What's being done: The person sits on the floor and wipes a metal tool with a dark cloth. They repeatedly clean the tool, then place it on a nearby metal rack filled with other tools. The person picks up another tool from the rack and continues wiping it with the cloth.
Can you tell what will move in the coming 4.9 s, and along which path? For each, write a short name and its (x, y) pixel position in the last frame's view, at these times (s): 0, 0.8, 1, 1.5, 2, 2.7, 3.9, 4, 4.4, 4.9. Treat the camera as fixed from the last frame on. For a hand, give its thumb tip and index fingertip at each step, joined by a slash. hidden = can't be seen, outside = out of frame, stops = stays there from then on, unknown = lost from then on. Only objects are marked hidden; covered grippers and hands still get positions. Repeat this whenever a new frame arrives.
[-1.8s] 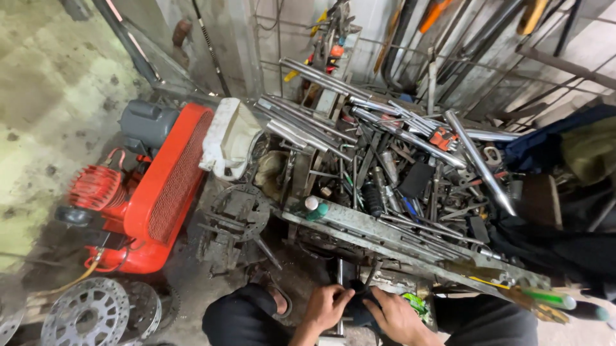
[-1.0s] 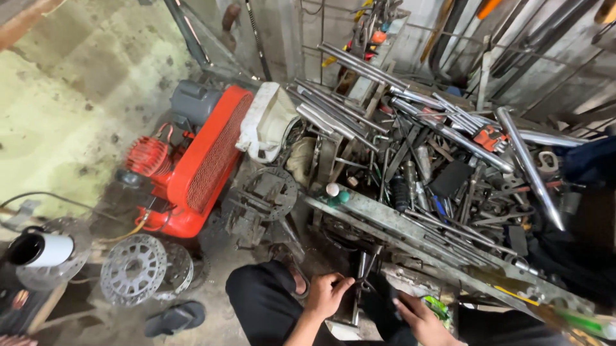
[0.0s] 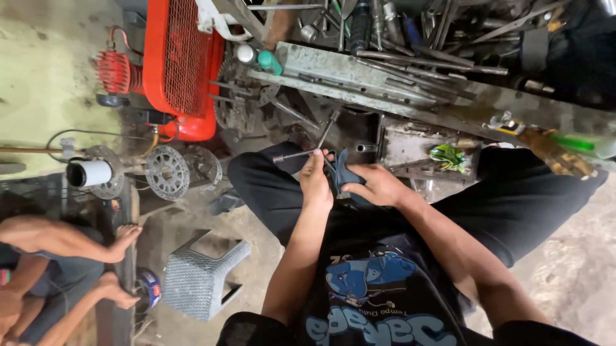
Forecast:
Y-shaped metal socket wrench: (319, 150) (326, 180) (336, 176) (348, 177) (342, 196) (345, 175) (351, 168) (352, 168) (358, 164) (319, 160)
dark blue-grey cloth: (345, 175) (363, 156) (344, 184) (357, 190) (347, 193) (352, 208) (358, 191) (361, 195) (368, 185) (373, 153)
left hand: (315, 152)/(325, 152) (315, 185)/(311, 184) (337, 187)/(334, 185) (343, 193)/(336, 178) (351, 178)/(351, 169) (357, 181)/(358, 161) (342, 174)/(327, 169) (343, 174)/(328, 171) (354, 173)/(346, 171) (317, 169)/(315, 171)
right hand: (345, 190)/(342, 172) (370, 172)/(363, 161) (357, 194)/(348, 176) (353, 187)/(358, 181) (347, 199)/(347, 189) (346, 205)/(341, 193) (362, 168)/(354, 174) (365, 165)/(361, 178) (359, 178)/(359, 172) (381, 159)/(374, 160)

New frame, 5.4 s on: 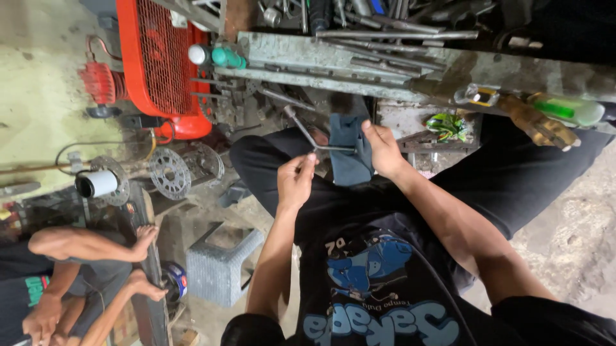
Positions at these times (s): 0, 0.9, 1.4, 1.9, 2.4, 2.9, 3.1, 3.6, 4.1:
Y-shaped metal socket wrench: (316, 148) (338, 158) (358, 162) (335, 162) (313, 148) (318, 156) (319, 155) (318, 161) (319, 163)
dark blue-grey cloth: (349, 150) (349, 146) (337, 131) (346, 134) (351, 115) (338, 131) (342, 123) (331, 168) (329, 166)
left hand: (312, 156)/(317, 164) (330, 163)/(335, 175) (363, 179)/(347, 155) (345, 165)/(339, 161) (310, 151)/(309, 144) (320, 150)/(317, 143) (317, 149)/(317, 144) (321, 153)/(320, 148) (322, 150)/(322, 144)
right hand: (365, 123)/(363, 144) (379, 123)/(348, 139) (345, 138)/(349, 140) (361, 119)/(356, 126) (348, 139)/(361, 107) (349, 146)/(343, 134) (357, 134)/(352, 122) (338, 168)/(334, 163) (335, 171)/(334, 150)

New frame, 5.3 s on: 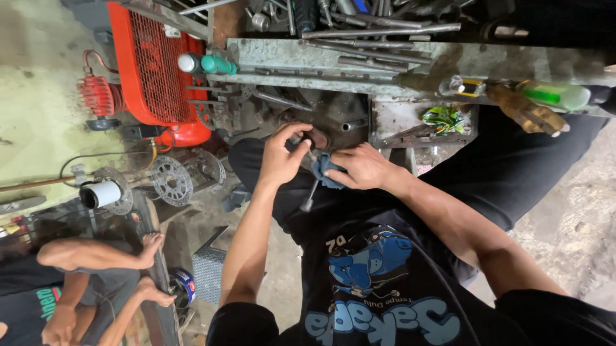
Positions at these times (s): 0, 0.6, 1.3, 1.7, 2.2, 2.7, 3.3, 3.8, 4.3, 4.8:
Y-shaped metal socket wrench: (318, 170) (316, 156) (312, 156) (315, 159) (294, 163) (303, 164) (316, 159) (326, 149) (322, 173) (323, 181)
dark blue-grey cloth: (329, 171) (332, 158) (331, 159) (338, 156) (342, 141) (346, 154) (347, 144) (343, 169) (346, 172) (340, 187)
left hand: (309, 144)/(309, 128) (324, 162)/(316, 171) (304, 163)/(304, 176) (310, 167)/(306, 166) (288, 171)/(295, 189) (296, 171)/(302, 189) (309, 166)/(303, 174) (322, 158)/(310, 168) (332, 192)/(325, 149) (307, 152)/(299, 130)
right hand: (329, 176)/(337, 168) (332, 160)/(342, 155) (333, 162)/(338, 151) (341, 144)/(337, 156) (357, 131)/(344, 136) (352, 134)/(341, 146) (352, 134)/(343, 140) (340, 161)/(334, 153) (339, 162)/(332, 152) (338, 189)/(334, 175)

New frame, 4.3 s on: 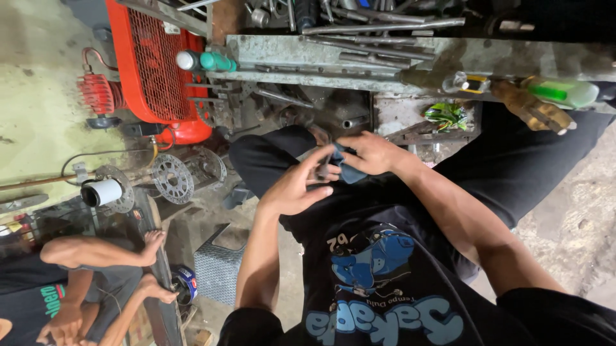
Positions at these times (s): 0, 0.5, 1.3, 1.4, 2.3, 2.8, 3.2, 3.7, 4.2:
Y-shaped metal socket wrench: (323, 167) (325, 175) (319, 147) (316, 150) (296, 149) (249, 148) (284, 144) (296, 143) (294, 144)
dark blue-grey cloth: (348, 166) (342, 181) (341, 161) (342, 163) (331, 166) (338, 155) (333, 161) (339, 170) (325, 150)
left hand: (334, 186)/(327, 142) (309, 146)/(301, 124) (314, 158)/(314, 173) (311, 158)/(312, 173) (304, 148)/(317, 147) (250, 149)/(263, 145) (284, 146)/(295, 146) (303, 145)/(314, 146) (304, 139)/(308, 135)
right hand: (342, 156)/(335, 146) (340, 183)/(336, 169) (340, 160)/(340, 148) (340, 159)/(339, 144) (332, 164)/(325, 150) (345, 159)/(341, 139) (336, 161)/(331, 149) (336, 155)/(323, 159) (327, 161)/(331, 151)

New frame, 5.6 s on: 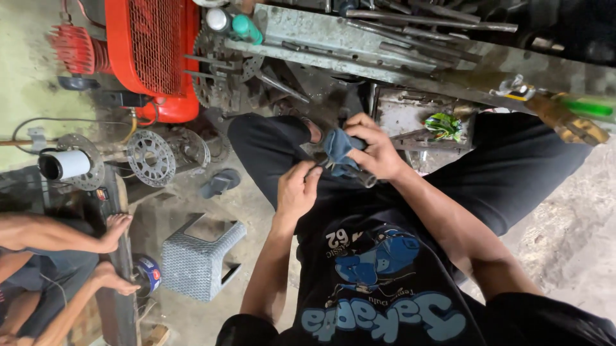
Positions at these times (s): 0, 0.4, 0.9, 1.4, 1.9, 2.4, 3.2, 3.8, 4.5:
Y-shaped metal socket wrench: (327, 163) (326, 163) (330, 151) (325, 140) (321, 128) (304, 137) (321, 124) (335, 126) (352, 157)
dark blue-grey cloth: (341, 152) (344, 148) (346, 140) (323, 158) (338, 136) (332, 143) (332, 138) (350, 140) (355, 117)
left hand: (316, 167)/(313, 164) (315, 168)/(312, 163) (307, 157)/(304, 156) (317, 142)/(319, 141) (324, 134)/(325, 138) (322, 142)/(306, 143) (326, 138)/(327, 120) (333, 117)/(331, 122) (351, 132)/(342, 152)
right hand: (341, 152)/(341, 139) (348, 154)/(346, 138) (354, 135)/(355, 126) (325, 168)/(306, 144) (335, 139)/(339, 134) (329, 153)/(335, 137) (328, 137)/(334, 135) (354, 134)/(358, 136) (353, 118)/(344, 121)

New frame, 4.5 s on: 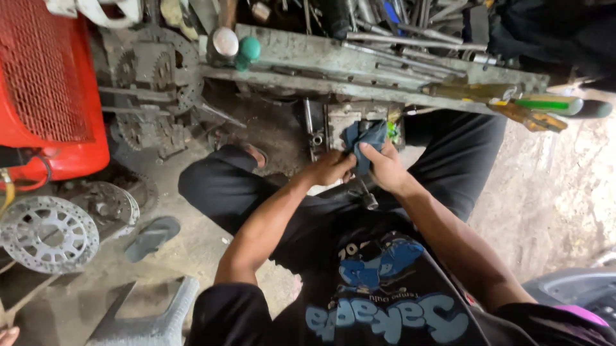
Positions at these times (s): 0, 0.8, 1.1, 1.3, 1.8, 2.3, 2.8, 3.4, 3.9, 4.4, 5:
Y-shaped metal socket wrench: (359, 180) (364, 156) (329, 139) (343, 144) (346, 145) (331, 134) (322, 143) (326, 139) (327, 147) (335, 148) (318, 131)
dark blue-grey cloth: (365, 141) (372, 140) (396, 140) (383, 135) (365, 150) (366, 139) (382, 146) (357, 153) (368, 152) (368, 147) (388, 143)
left hand: (355, 156)/(345, 177) (351, 158)/(340, 151) (327, 143)/(318, 143) (335, 150)/(324, 148) (338, 155)/(339, 150) (335, 136)/(328, 144) (327, 137)/(336, 146) (339, 144)/(339, 143) (338, 149)/(341, 149) (337, 140)/(337, 143) (323, 124)/(324, 129)
right hand: (364, 143)/(352, 147) (383, 126)/(367, 128) (412, 134)/(399, 131) (388, 144)/(384, 126) (372, 160)/(368, 143) (358, 149)/(361, 146) (414, 129)/(374, 124) (361, 155)/(354, 153) (366, 153)/(374, 145) (372, 147)/(384, 124) (391, 149)/(416, 122)

